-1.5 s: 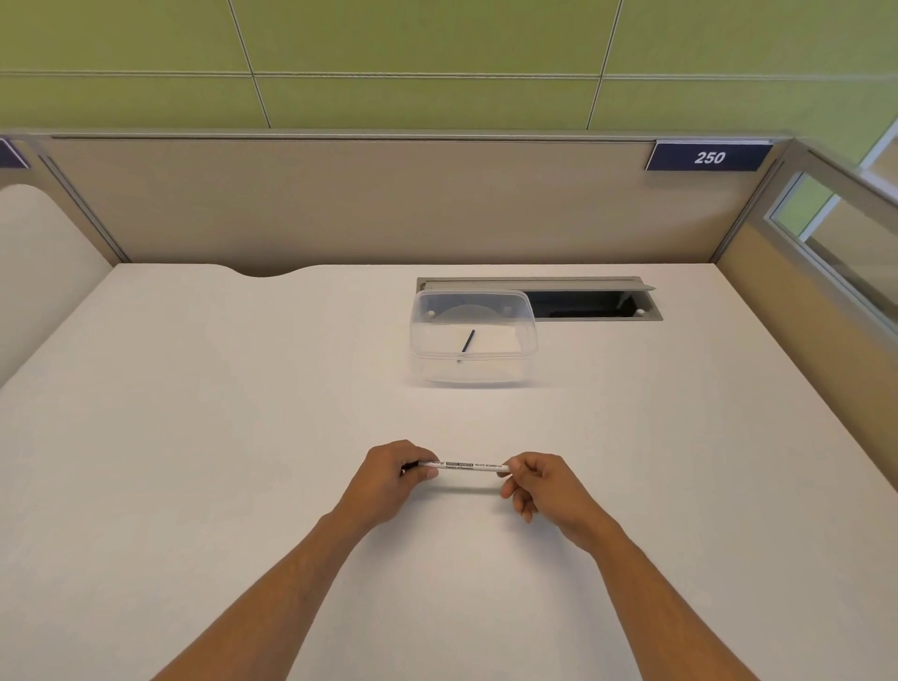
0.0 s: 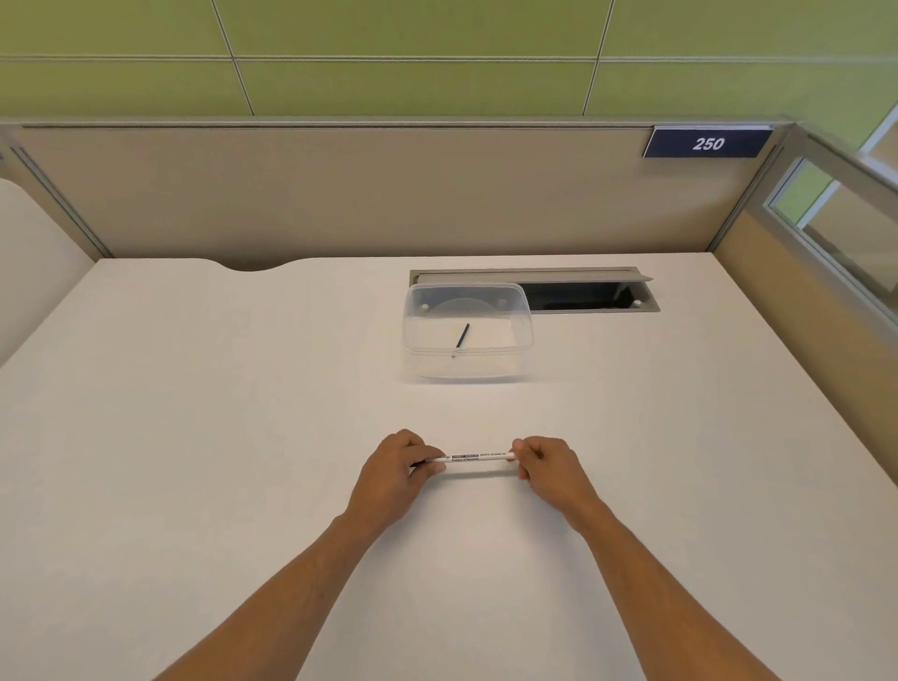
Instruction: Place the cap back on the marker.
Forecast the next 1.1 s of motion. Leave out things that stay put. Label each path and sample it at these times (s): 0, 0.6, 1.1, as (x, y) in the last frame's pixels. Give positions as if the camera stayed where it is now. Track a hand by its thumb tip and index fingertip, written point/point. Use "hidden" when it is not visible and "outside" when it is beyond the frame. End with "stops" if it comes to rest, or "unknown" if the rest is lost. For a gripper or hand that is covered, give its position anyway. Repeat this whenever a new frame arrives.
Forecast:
left hand: (439, 461)/(442, 456) (418, 447)/(426, 442) (422, 447)/(427, 439)
right hand: (518, 441)/(514, 469) (516, 444)/(513, 447) (515, 447)/(510, 442)

